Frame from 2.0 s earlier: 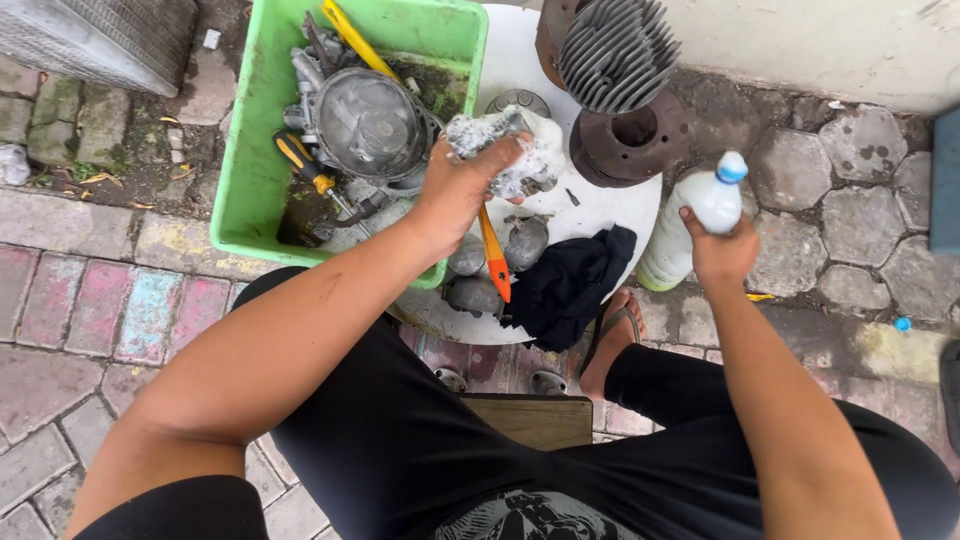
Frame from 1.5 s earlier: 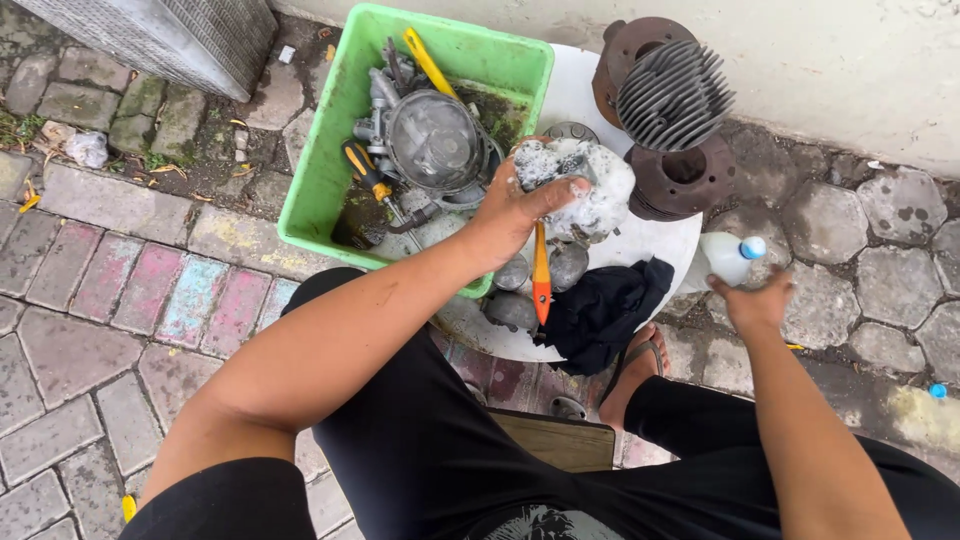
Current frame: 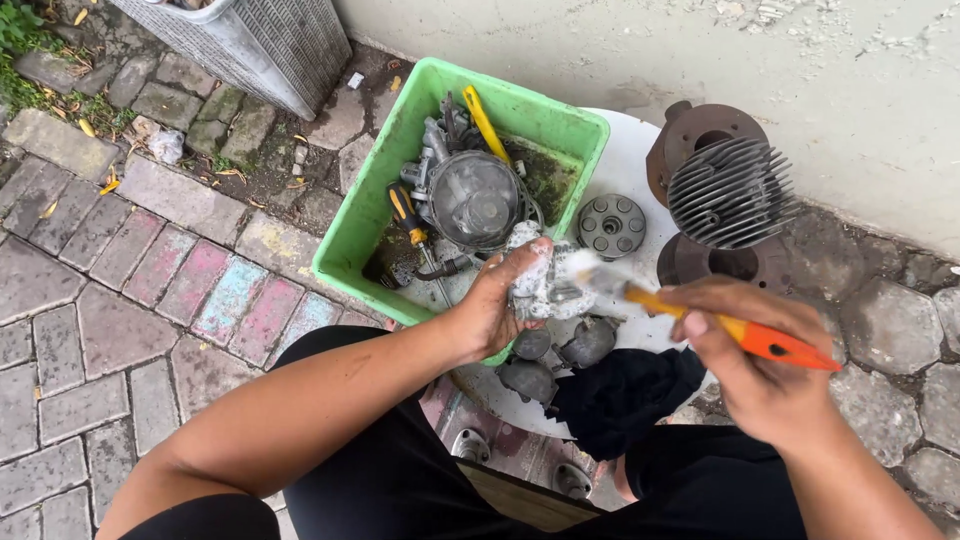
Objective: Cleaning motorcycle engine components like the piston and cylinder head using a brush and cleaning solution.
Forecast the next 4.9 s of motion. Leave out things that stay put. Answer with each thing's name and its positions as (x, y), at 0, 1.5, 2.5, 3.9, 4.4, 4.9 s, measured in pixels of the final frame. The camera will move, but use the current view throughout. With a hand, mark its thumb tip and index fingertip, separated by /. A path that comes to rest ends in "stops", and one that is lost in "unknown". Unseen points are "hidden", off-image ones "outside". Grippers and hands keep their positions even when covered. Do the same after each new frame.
soapy metal carburetor body: (546, 279) (545, 262) (522, 252) (534, 243) (527, 234) (531, 232)
orange-handled paintbrush: (705, 318) (685, 327) (628, 391) (586, 382) (577, 352) (624, 356)
left hand: (536, 252)/(563, 256) (525, 227)/(556, 243) (481, 215)/(532, 229) (508, 211)/(547, 222) (504, 207)/(533, 214) (513, 210)/(532, 210)
right hand: (688, 314)/(667, 294) (656, 333)/(645, 319) (605, 381)/(603, 371) (568, 378)/(559, 358) (559, 365)/(546, 336) (596, 362)/(589, 346)

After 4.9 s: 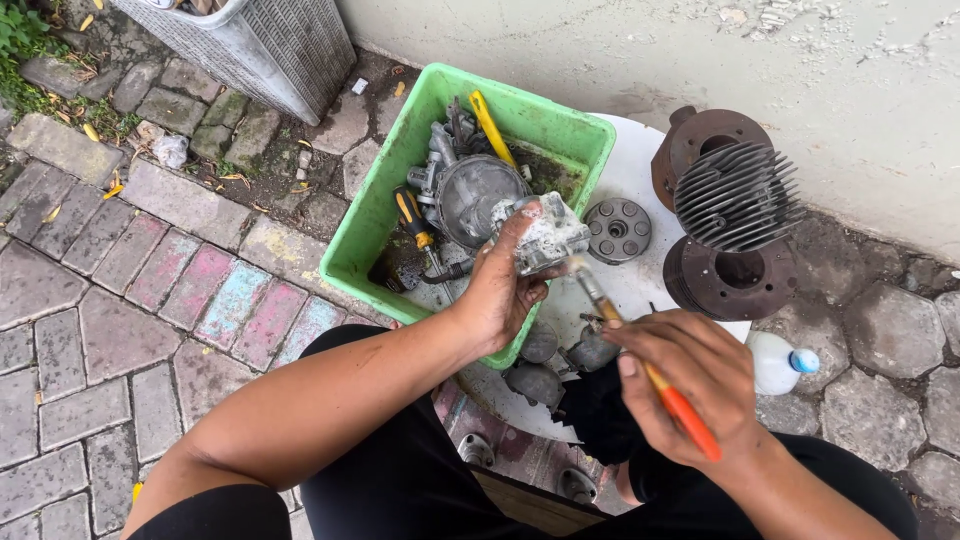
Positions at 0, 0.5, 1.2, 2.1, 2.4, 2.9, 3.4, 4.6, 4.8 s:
soapy metal carburetor body: (546, 234) (558, 243) (559, 263) (566, 268) (564, 271) (571, 286) (590, 314) (580, 307) (579, 306)
orange-handled paintbrush: (641, 357) (708, 323) (722, 348) (727, 315) (721, 327) (735, 319) (749, 322) (680, 370) (676, 370)
left hand: (530, 212)/(546, 212) (538, 224)/(565, 231) (573, 273)/(517, 245) (557, 259)/(520, 242) (557, 261)/(557, 252) (569, 282)/(527, 251) (606, 374)/(592, 269) (589, 352)/(586, 259) (587, 354)/(580, 253)
right hand: (617, 362)/(609, 345) (689, 332)/(666, 318) (711, 340)/(680, 328) (717, 314)/(693, 305) (710, 325)/(682, 307) (728, 323)/(699, 318) (717, 314)/(699, 313) (646, 363)/(623, 353) (640, 364)/(618, 351)

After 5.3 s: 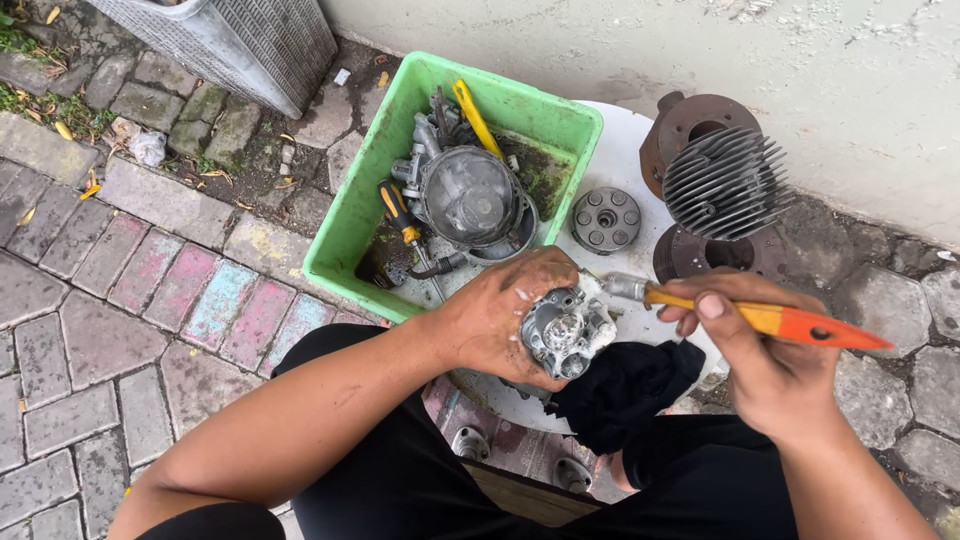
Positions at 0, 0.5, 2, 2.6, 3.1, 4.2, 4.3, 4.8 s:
orange-handled paintbrush: (738, 314) (718, 354) (768, 361) (758, 364) (731, 345) (755, 332) (766, 333) (802, 326)
left hand: (573, 384)/(577, 283) (577, 380)/(580, 282) (577, 385)/(593, 301) (577, 382)/(581, 292) (574, 373)/(566, 269) (567, 395)/(594, 279) (564, 390)/(594, 279) (561, 373)/(598, 264)
right hand: (707, 311)/(680, 299) (664, 339)/(636, 329) (715, 336)/(679, 333) (711, 338)/(674, 342) (687, 325)/(662, 317) (723, 338)/(689, 319) (726, 337)/(700, 326) (794, 332)/(779, 322)

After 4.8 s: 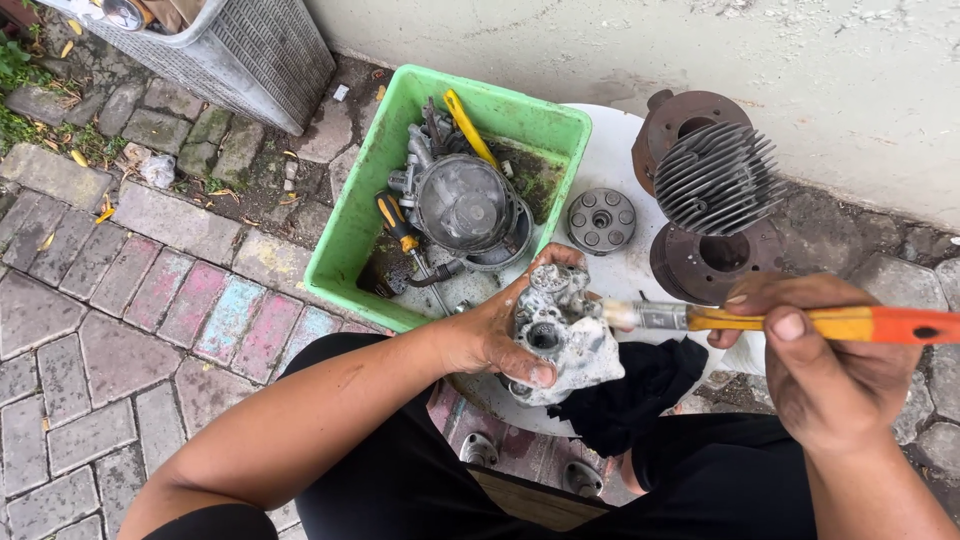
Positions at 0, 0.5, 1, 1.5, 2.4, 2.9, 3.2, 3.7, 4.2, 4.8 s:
soapy metal carburetor body: (562, 332) (542, 271) (554, 261) (585, 230) (551, 323) (540, 307) (522, 259) (505, 243) (512, 240) (516, 243)
orange-handled paintbrush: (780, 321) (706, 353) (639, 273) (668, 237) (710, 384) (678, 383) (652, 346) (606, 343) stops
left hand: (544, 375)/(582, 266) (543, 282)/(494, 243) (536, 237)/(527, 228) (528, 234)/(548, 230) (549, 275)/(558, 259) (542, 260)/(538, 257) (504, 218)/(520, 211) (479, 202)/(509, 213) (468, 197)/(506, 200) (476, 200)/(508, 203)
right hand: (772, 327)/(758, 318) (659, 344)/(669, 342) (583, 328)/(598, 259) (621, 254)/(648, 212) (678, 367)/(666, 341) (630, 357)/(612, 356) (614, 335)/(602, 325) (577, 330)/(580, 327) (567, 330)/(568, 325) (570, 322)/(561, 319)

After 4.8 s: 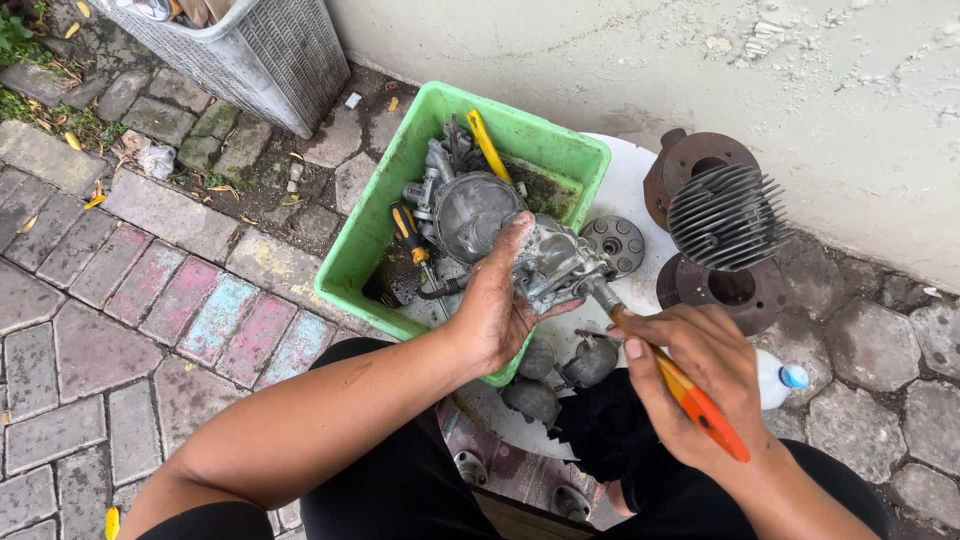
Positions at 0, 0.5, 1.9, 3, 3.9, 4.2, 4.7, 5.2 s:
soapy metal carburetor body: (557, 264) (560, 267) (554, 273) (571, 276) (565, 298) stops
orange-handled paintbrush: (665, 364) (632, 391) (647, 389) (714, 357) (686, 376) (670, 380) (657, 394) (688, 361)
left hand: (524, 220)/(548, 225) (537, 230)/(560, 249) (561, 245)/(570, 249) (599, 303)/(601, 286) (591, 337)/(553, 313) (586, 345)/(556, 311) (576, 337)/(553, 306) (576, 339)/(555, 299)
right hand: (624, 346)/(611, 342) (604, 367)/(606, 368) (603, 367)/(591, 362) (681, 332)/(670, 315) (646, 353)/(648, 354) (632, 361)/(634, 359) (617, 368)/(615, 373) (646, 346)/(635, 345)

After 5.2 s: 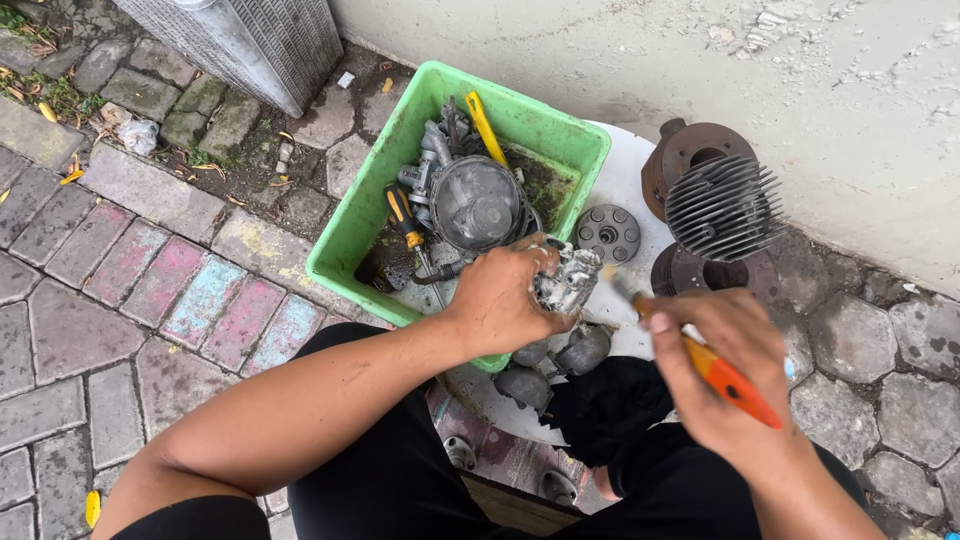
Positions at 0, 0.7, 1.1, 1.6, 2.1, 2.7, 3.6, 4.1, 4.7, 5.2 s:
soapy metal carburetor body: (566, 279) (570, 284) (578, 302) (575, 299) (576, 301) (572, 286) (573, 284) (580, 271) (577, 292) (577, 332)
orange-handled paintbrush: (690, 345) (703, 348) (738, 366) (677, 336) (709, 351) (660, 366) (751, 316) (767, 321) (777, 315) (794, 385)
left hand: (574, 324)/(554, 284) (566, 332)/(560, 285) (553, 345)/(574, 304) (545, 337)/(567, 297) (560, 343)/(564, 294) (569, 337)/(556, 286) (588, 327)/(548, 286) (602, 305)/(576, 284) (590, 339)/(597, 290) (566, 374)/(567, 341)
right hand: (649, 330)/(637, 329) (673, 333)/(658, 323) (684, 346)/(683, 346) (644, 339)/(636, 323) (667, 330)/(666, 342) (613, 341)/(619, 351) (713, 310)/(713, 306) (725, 304)/(716, 304) (769, 312)/(768, 300) (768, 377)/(750, 374)

